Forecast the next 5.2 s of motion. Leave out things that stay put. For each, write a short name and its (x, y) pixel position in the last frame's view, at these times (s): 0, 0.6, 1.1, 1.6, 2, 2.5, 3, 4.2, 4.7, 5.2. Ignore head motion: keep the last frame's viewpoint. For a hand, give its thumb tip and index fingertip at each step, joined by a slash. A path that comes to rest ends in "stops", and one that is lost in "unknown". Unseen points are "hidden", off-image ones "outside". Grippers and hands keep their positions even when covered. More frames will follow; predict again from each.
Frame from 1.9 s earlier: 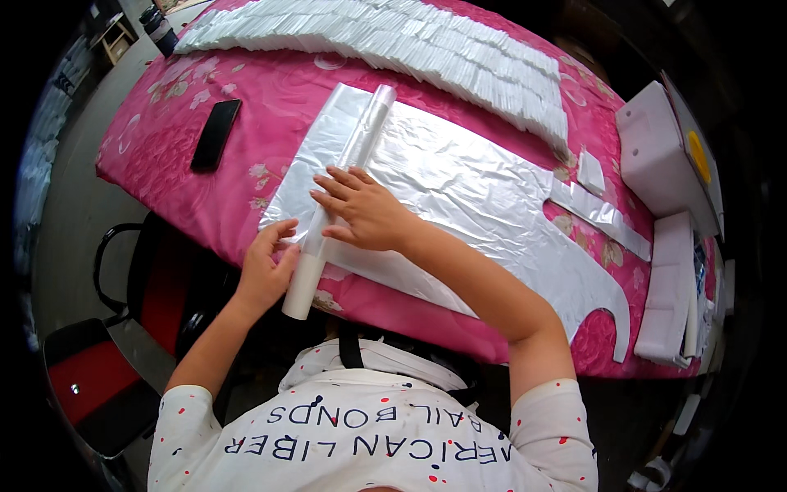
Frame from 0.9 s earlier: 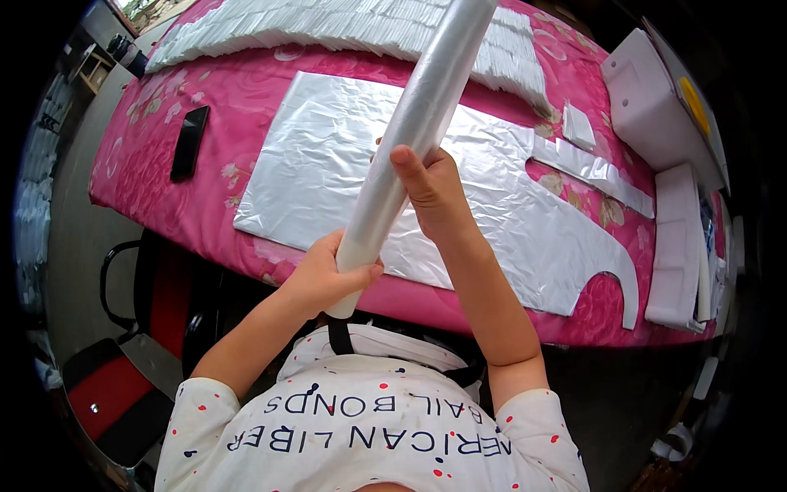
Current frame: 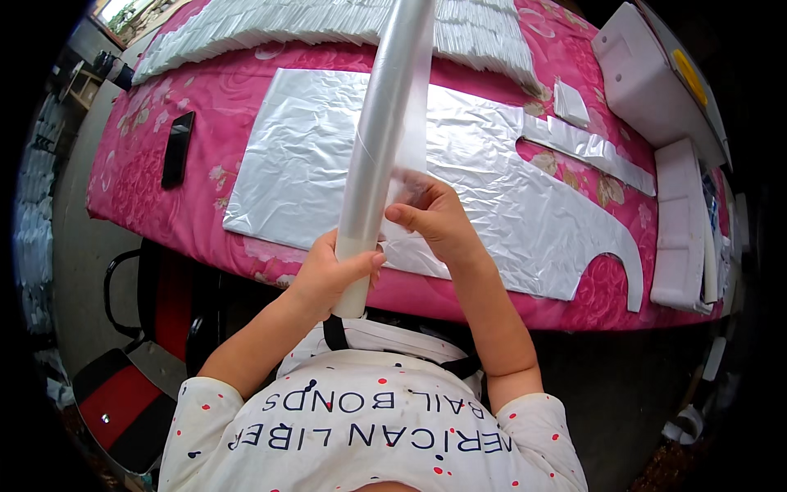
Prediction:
cream foam tube: (378, 141) (419, 179) (437, 174) (383, 245) (387, 246) (388, 257) (363, 301) (432, 218) (542, 198) (456, 161)
white plastic apron: (389, 105) (437, 132) (455, 142) (405, 223) (412, 222) (419, 228) (529, 204) (446, 189) (443, 203) (441, 212)
left hand: (384, 256)/(379, 241) (348, 293)/(414, 277) (383, 224)/(407, 238) (343, 282)/(352, 311) (348, 291)/(352, 313) (353, 295)/(356, 313) (306, 339)/(311, 325) (423, 320)/(439, 261) (415, 314)/(447, 265) (415, 321)/(453, 287)
right hand: (386, 211)/(383, 174) (410, 274)/(390, 218) (378, 258)/(391, 248) (476, 198)/(474, 198) (482, 151)/(477, 156) (482, 171)/(480, 179) (597, 166)/(595, 171) (445, 245)/(444, 208) (552, 229)/(560, 197) (483, 174)/(468, 147)

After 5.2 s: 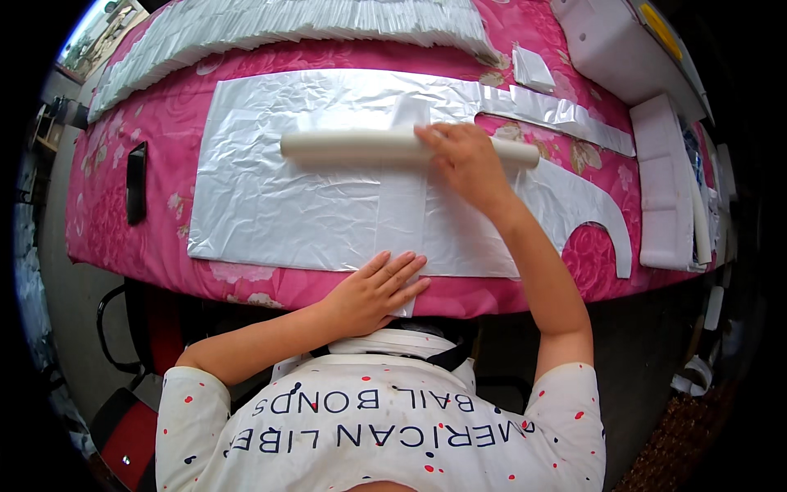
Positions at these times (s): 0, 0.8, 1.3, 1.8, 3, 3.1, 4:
cream foam tube: (409, 148) (417, 111) stops
white plastic apron: (403, 203) (401, 219) (401, 223) (405, 168) (409, 189) (408, 211) (411, 187)
left hand: (394, 318)/(426, 280) (368, 313)/(391, 300) (363, 265)/(395, 224) (393, 228)/(383, 174) (385, 242)/(407, 211) (379, 261)/(406, 226) (402, 203)/(381, 154)
right hand: (442, 156)/(421, 131) (428, 250)/(404, 233) (424, 244)/(410, 229) (420, 191)/(427, 208) (430, 215)/(414, 203) (431, 236)/(413, 224) (430, 200)/(432, 206)

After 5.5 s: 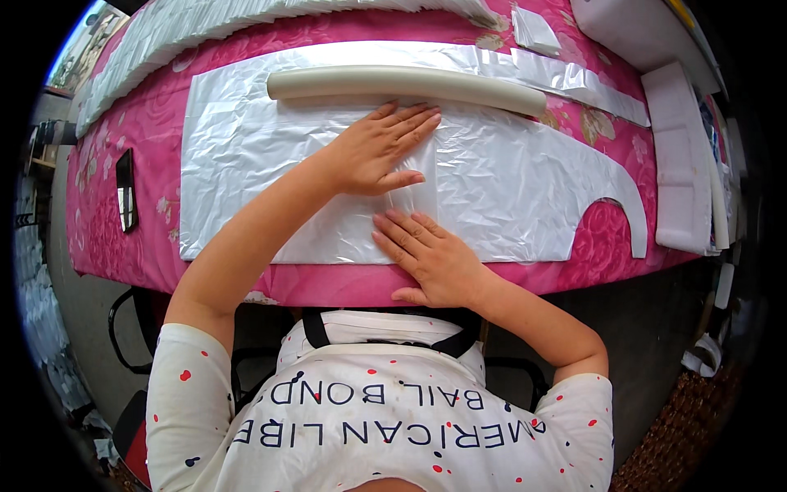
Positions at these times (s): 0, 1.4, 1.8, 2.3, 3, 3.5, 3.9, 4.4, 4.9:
white plastic apron: (412, 178) (403, 177) (409, 183) (409, 184) (411, 216) (409, 224) (410, 198) (409, 191) (409, 192)
left hand: (422, 176)/(434, 117) (382, 254)/(393, 240) (377, 257)/(387, 245) (385, 259)/(395, 250) (382, 261)/(403, 246) (379, 263)/(404, 244) (381, 242)/(387, 203) (392, 198)/(374, 135) (442, 238)/(416, 157)
right hand: (391, 295)/(379, 231) (403, 246)/(391, 208) (425, 235)/(410, 206) (440, 225)/(418, 213) (439, 254)/(431, 248) (435, 257)/(427, 247) (437, 224)/(434, 218) (429, 198)/(440, 213) (434, 214)/(447, 212)

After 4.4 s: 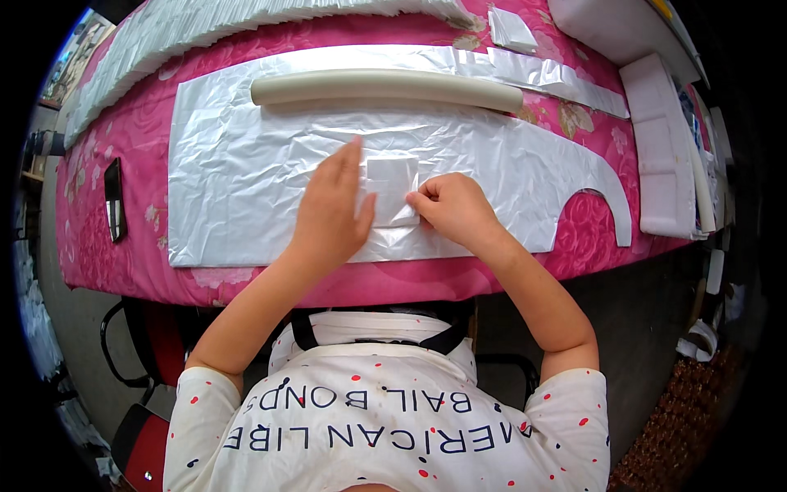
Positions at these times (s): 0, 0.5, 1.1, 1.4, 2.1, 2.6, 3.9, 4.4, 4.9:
cream foam tube: (387, 84) (387, 84) (387, 84) (387, 84) (387, 84) (387, 84) (383, 158) (433, 173) (438, 173)
white plastic apron: (392, 192) (392, 192) (340, 274) (337, 294) (349, 289) (367, 250) (511, 27) stops
white plastic apron: (381, 138) (381, 138) (381, 138) (381, 138) (381, 138) (381, 138) (381, 138) (454, 165) (474, 161)
left hand: (375, 199)/(356, 137) (426, 236)/(398, 157) (329, 303)/(343, 249) (328, 315)/(343, 262) (346, 310)/(355, 283) (355, 278)/(366, 257) (397, 220)/(381, 150) (452, 234)/(453, 171) (464, 237)/(473, 174)
right hand: (412, 198)/(423, 212) (417, 213)/(430, 211) (389, 289)/(360, 244) (385, 300)/(355, 255) (382, 273)/(378, 267) (397, 247)/(396, 239) (436, 249)/(436, 204) (602, 196)/(608, 183) (557, 200)/(561, 194)

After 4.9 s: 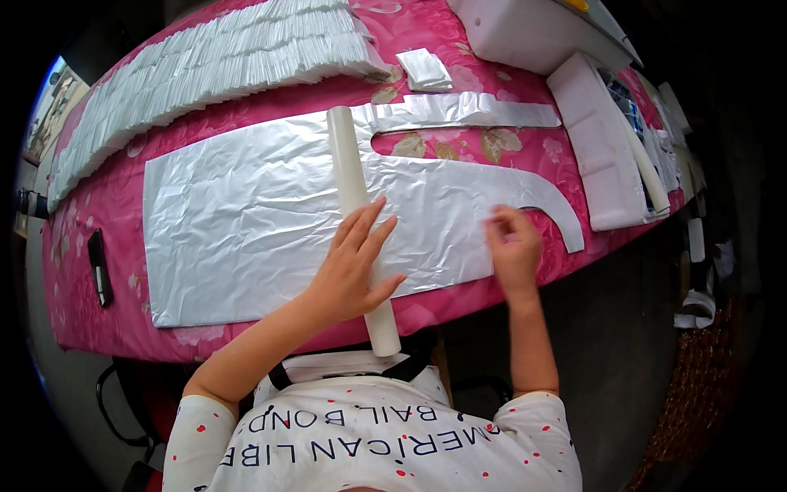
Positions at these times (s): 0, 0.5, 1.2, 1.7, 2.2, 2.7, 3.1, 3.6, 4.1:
cream foam tube: (359, 225) (355, 228) (375, 235) (364, 232) (364, 233) (364, 233) (364, 233) (364, 235) (343, 239)
white plastic apron: (387, 209) (299, 222) (287, 221) (283, 218) (283, 218) (275, 218) (277, 212) (265, 215) (301, 217)
left hand: (399, 276)/(395, 219) (203, 250)/(207, 246) (357, 247)/(351, 203) (351, 251)/(347, 205) (353, 252)/(348, 207) (352, 254)/(350, 210) (358, 249)/(353, 204) (314, 150)/(328, 138) (277, 133)/(288, 129)
right hand: (490, 224)/(492, 218) (381, 318)/(393, 298) (379, 345)/(401, 336) (358, 149)/(364, 177) (493, 89)/(485, 81) (277, 112)/(261, 105) (171, 288)/(165, 253) (360, 258)/(346, 235) (332, 292)/(313, 254)

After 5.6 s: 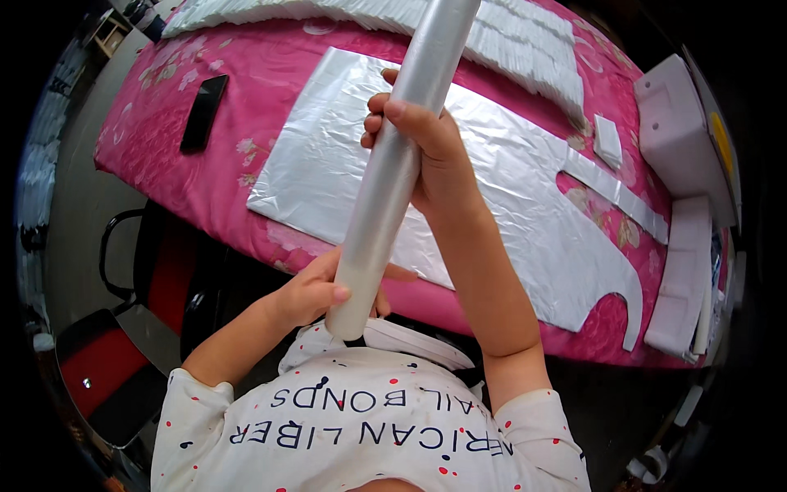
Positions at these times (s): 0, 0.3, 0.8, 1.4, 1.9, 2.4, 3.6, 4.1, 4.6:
cream foam tube: (400, 148) (436, 156) (465, 187) (462, 198) (399, 257) (394, 262) (454, 243) (460, 236) (488, 227)
white plastic apron: (421, 86) (471, 93) (505, 130) (509, 149) (433, 233) (431, 238) (483, 213) (488, 201) (477, 202)
left hand: (356, 285)/(389, 244) (417, 277)/(423, 247) (438, 306)/(443, 281) (427, 243)/(441, 245) (353, 283)/(362, 307) (347, 287)/(361, 314) (430, 257)/(441, 225) (421, 325)/(454, 272) (429, 335)/(457, 282)
right hand: (394, 101)/(388, 77) (439, 103)/(440, 85) (483, 129)/(475, 107) (473, 152)/(480, 131) (528, 169)/(522, 164) (501, 187)/(495, 192) (550, 154)/(547, 154) (550, 138)/(546, 138) (503, 250)/(512, 216)

